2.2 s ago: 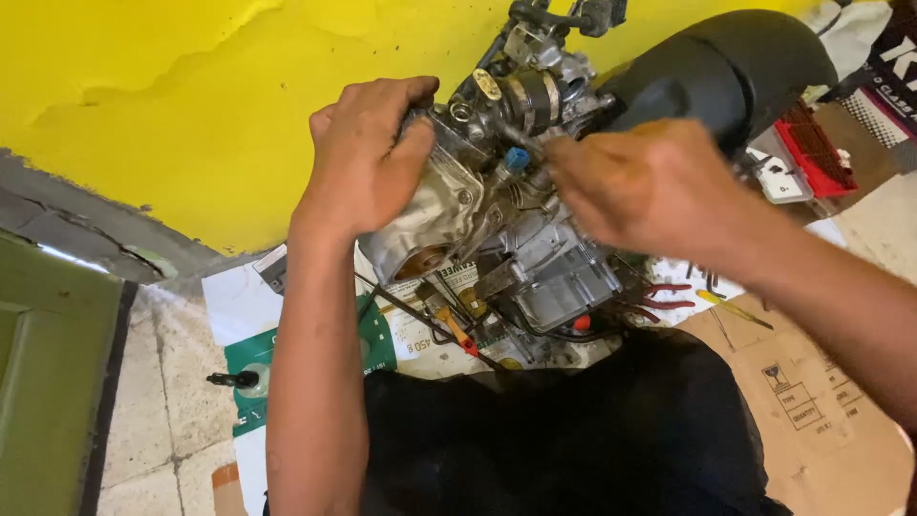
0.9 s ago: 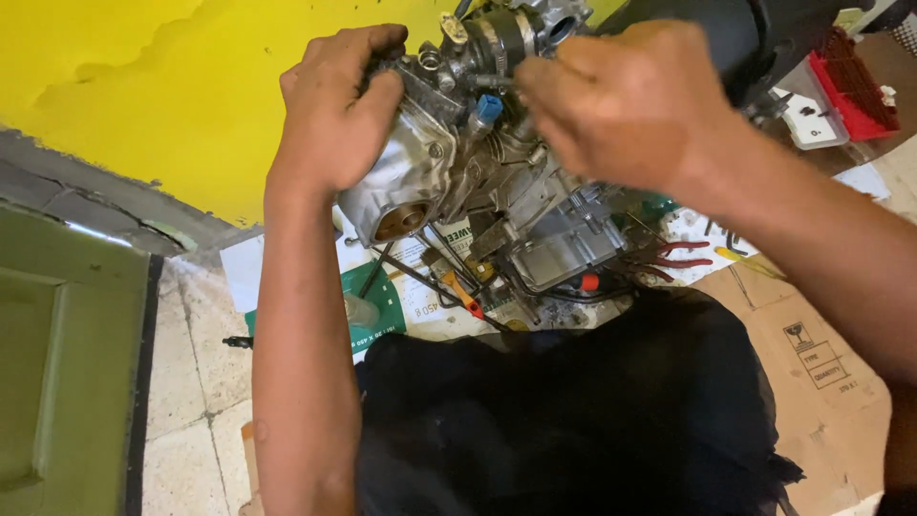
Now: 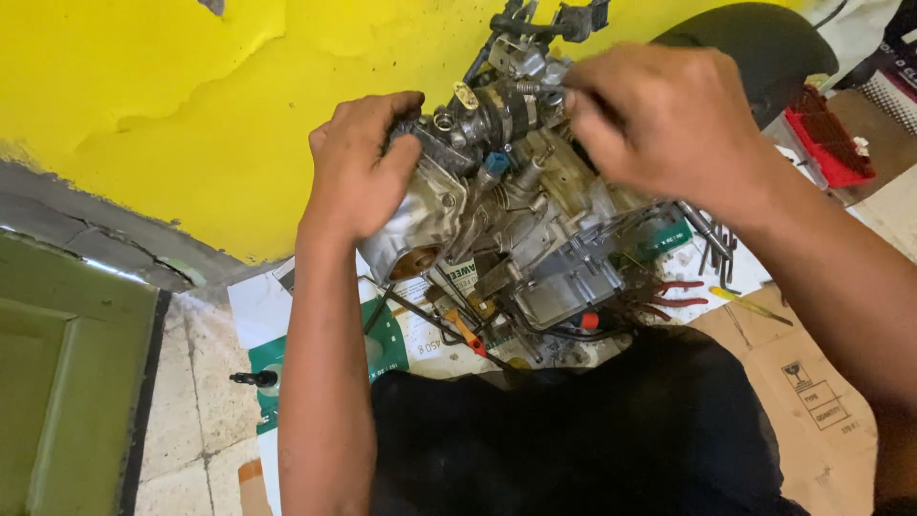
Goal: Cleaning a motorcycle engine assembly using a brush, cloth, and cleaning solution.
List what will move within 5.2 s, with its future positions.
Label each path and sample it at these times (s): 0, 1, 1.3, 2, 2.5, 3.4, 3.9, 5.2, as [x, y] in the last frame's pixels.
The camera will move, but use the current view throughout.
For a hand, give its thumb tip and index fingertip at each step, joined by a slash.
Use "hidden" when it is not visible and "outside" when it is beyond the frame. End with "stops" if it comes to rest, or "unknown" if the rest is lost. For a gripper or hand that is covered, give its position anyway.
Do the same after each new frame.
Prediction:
thin dark metal hand tool: [552, 90] hidden hidden hidden hidden hidden hidden [429, 78]
left hand: [408, 136]/[422, 100] [410, 133]/[423, 100] [410, 135]/[421, 99] [407, 131]/[419, 99] [409, 133]/[423, 93] [406, 141]/[426, 109] [412, 123]/[424, 86] [403, 126]/[415, 78]
right hand: [591, 87]/[571, 93] [503, 83]/[546, 84] [534, 77]/[569, 107] [487, 57]/[474, 49] [500, 62]/[481, 48] [487, 40]/[468, 52] [461, 77]/[440, 73] [450, 74]/[433, 76]

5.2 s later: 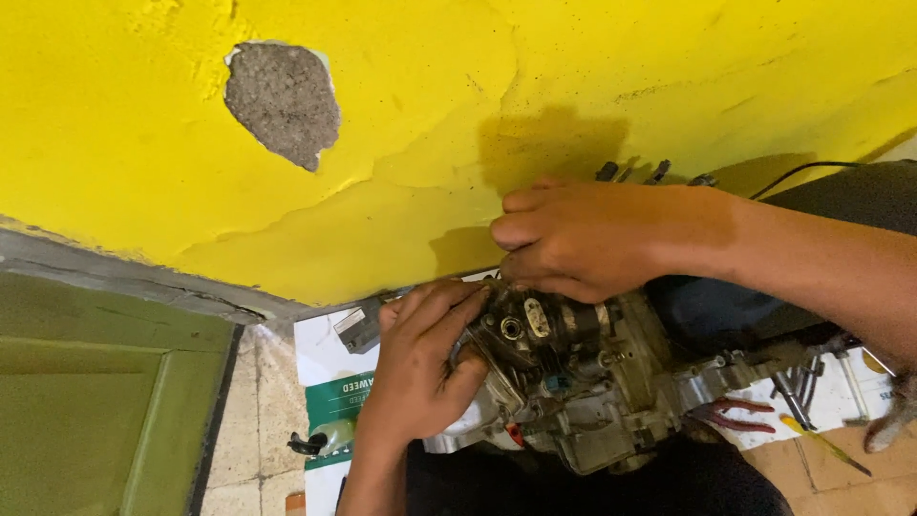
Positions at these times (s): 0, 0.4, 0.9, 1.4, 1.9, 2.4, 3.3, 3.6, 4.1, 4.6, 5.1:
thin dark metal hand tool: [502, 284] [522, 261] [517, 265] [515, 267] [547, 297] [586, 332] [593, 331] hidden hidden hidden hidden
left hand: [468, 350]/[487, 295] [466, 352]/[487, 295] [469, 350]/[494, 295] [467, 350]/[493, 293] [470, 348]/[493, 297] [471, 348]/[494, 297] [471, 349]/[492, 296] [470, 348]/[491, 296] [470, 353]/[491, 297] [471, 351]/[492, 299] [529, 346]/[508, 295]
right hand: [523, 290]/[506, 276] [571, 280]/[527, 279] [566, 290]/[517, 278] [565, 291]/[529, 276] [605, 279]/[560, 256] [592, 339]/[596, 316] [597, 336]/[601, 320] [605, 343]/[592, 322] [611, 361]/[605, 361] [675, 369]/[657, 312] [566, 356]/[563, 335]

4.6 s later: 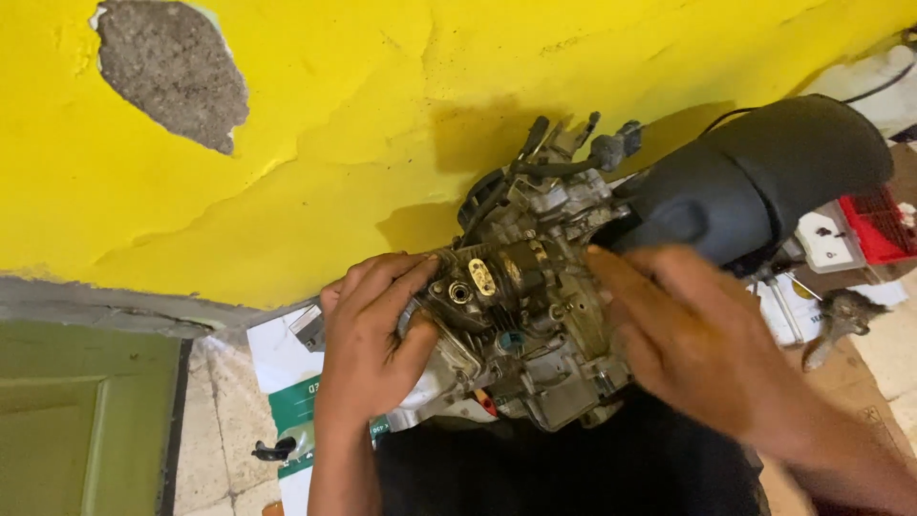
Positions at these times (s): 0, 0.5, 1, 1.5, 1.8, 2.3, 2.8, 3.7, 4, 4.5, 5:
thin dark metal hand tool: hidden hidden hidden hidden hidden hidden hidden [530, 239] [652, 315] [717, 356] [705, 361]
left hand: [420, 320]/[436, 265] [477, 307]/[451, 259] [478, 304]/[450, 261] [477, 306]/[449, 260] [478, 305]/[448, 259] [477, 307]/[449, 258] [480, 308]/[452, 260] [475, 306]/[446, 264] [484, 308]/[454, 266] [352, 421]/[300, 353] [383, 445]/[311, 425]
right hand: [618, 309]/[595, 254] [512, 310]/[508, 290] [507, 330]/[508, 300] [508, 338]/[515, 302] [506, 332]/[512, 302] [503, 335]/[508, 304] [505, 343]/[510, 306] [552, 300]/[539, 259] [779, 357]/[793, 338] [719, 374]/[724, 363] [714, 379]/[722, 374]

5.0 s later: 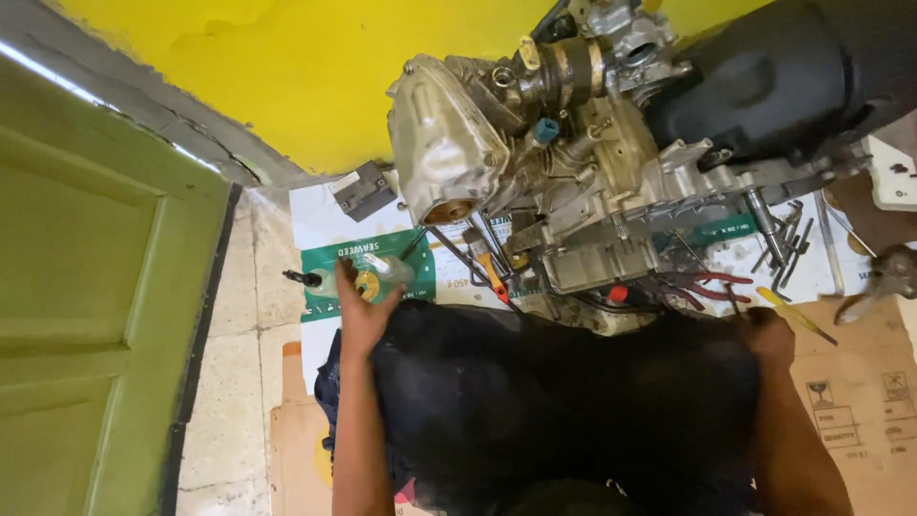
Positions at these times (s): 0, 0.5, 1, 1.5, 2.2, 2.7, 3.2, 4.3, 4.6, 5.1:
clear spray bottle with white trigger: [387, 268] [399, 264] [522, 257] [528, 232] [540, 235] [532, 223] [540, 227] [551, 245] [595, 267] [609, 226]
thin dark metal hand tool: [732, 298] [734, 302] [738, 308] [739, 309] [736, 309] [738, 307] [739, 308] [763, 329] stops
left hand: [400, 286]/[339, 259] [417, 276]/[386, 241] [551, 280]/[519, 219] [565, 246]/[540, 206] [580, 252]/[550, 204] [577, 236]/[542, 190] [579, 233]/[549, 194] [597, 250]/[528, 186] [643, 287]/[541, 183] [615, 327]/[523, 233]
right hand: [737, 314]/[746, 315] [738, 314]/[754, 311] [762, 311]/[776, 310] [757, 311]/[772, 311] [762, 312]/[775, 310] [750, 310]/[767, 308] [754, 311]/[765, 307] [637, 283]/[661, 247] [620, 266]/[626, 192] [655, 159]/[669, 82]

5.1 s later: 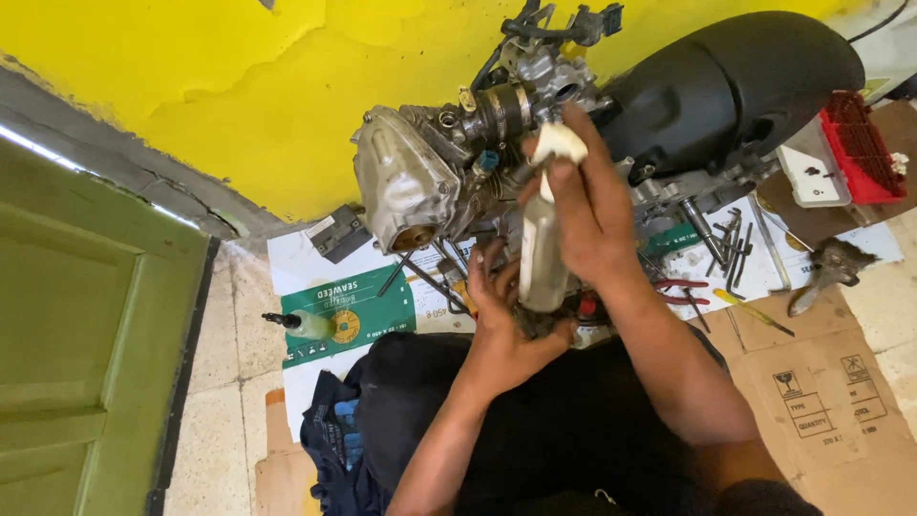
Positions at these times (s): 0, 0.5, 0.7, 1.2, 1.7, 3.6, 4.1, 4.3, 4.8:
clear spray bottle with white trigger: [545, 229] [545, 221] [526, 227] [520, 232] [514, 263] [520, 254] [510, 277] [501, 278] [500, 290]
left hand: [569, 322]/[475, 246] [490, 322]/[463, 284] [471, 314]/[456, 289] [462, 318]/[447, 301] [361, 381]/[347, 382] outside unknown
right hand: [569, 169]/[572, 109] [530, 144]/[527, 90] [501, 156]/[494, 105] [499, 156]/[495, 102] [500, 224]/[497, 176] [515, 203]/[517, 156] [499, 233]/[498, 191] [496, 236]/[497, 194] [485, 250]/[485, 214]

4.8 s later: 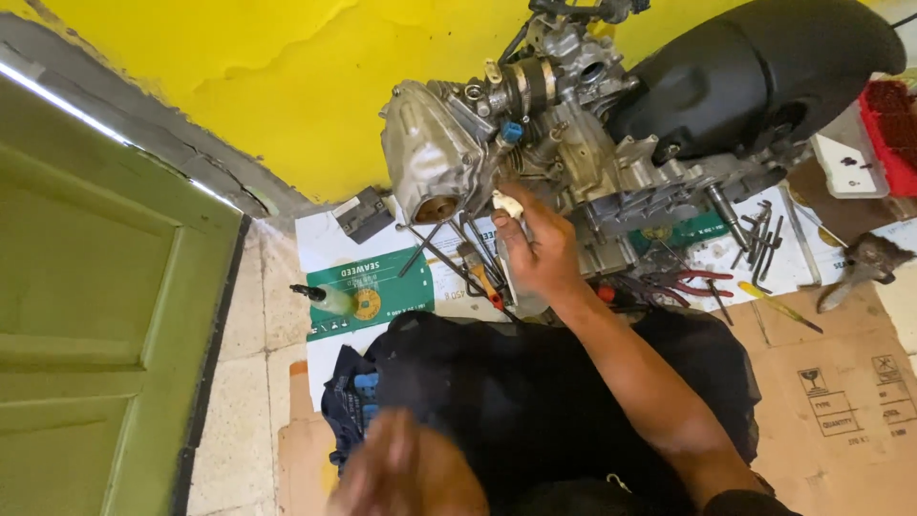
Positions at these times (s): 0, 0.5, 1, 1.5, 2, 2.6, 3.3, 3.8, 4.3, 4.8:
clear spray bottle with white trigger: [514, 258] [501, 277] [526, 280] [520, 282] [527, 279] [544, 281] [530, 298] [524, 307] [519, 306] [499, 281]
left hand: [413, 459]/[405, 460] [529, 333]/[472, 285] [552, 321]/[495, 272] [548, 325]/[489, 277] [551, 343]/[485, 286] [492, 319]/[459, 289] [553, 356]/[526, 303] [539, 362]/[533, 325] [540, 362]/[531, 331] [532, 327]/[491, 283]
right hand: [502, 219]/[502, 184] [495, 247]/[503, 209] [502, 266]/[517, 223] [505, 260]/[511, 247] [511, 262]/[523, 245] [530, 250]/[546, 242] [513, 274]/[526, 257] [507, 295]/[518, 279] [501, 293]/[519, 274] [477, 269]/[497, 252]

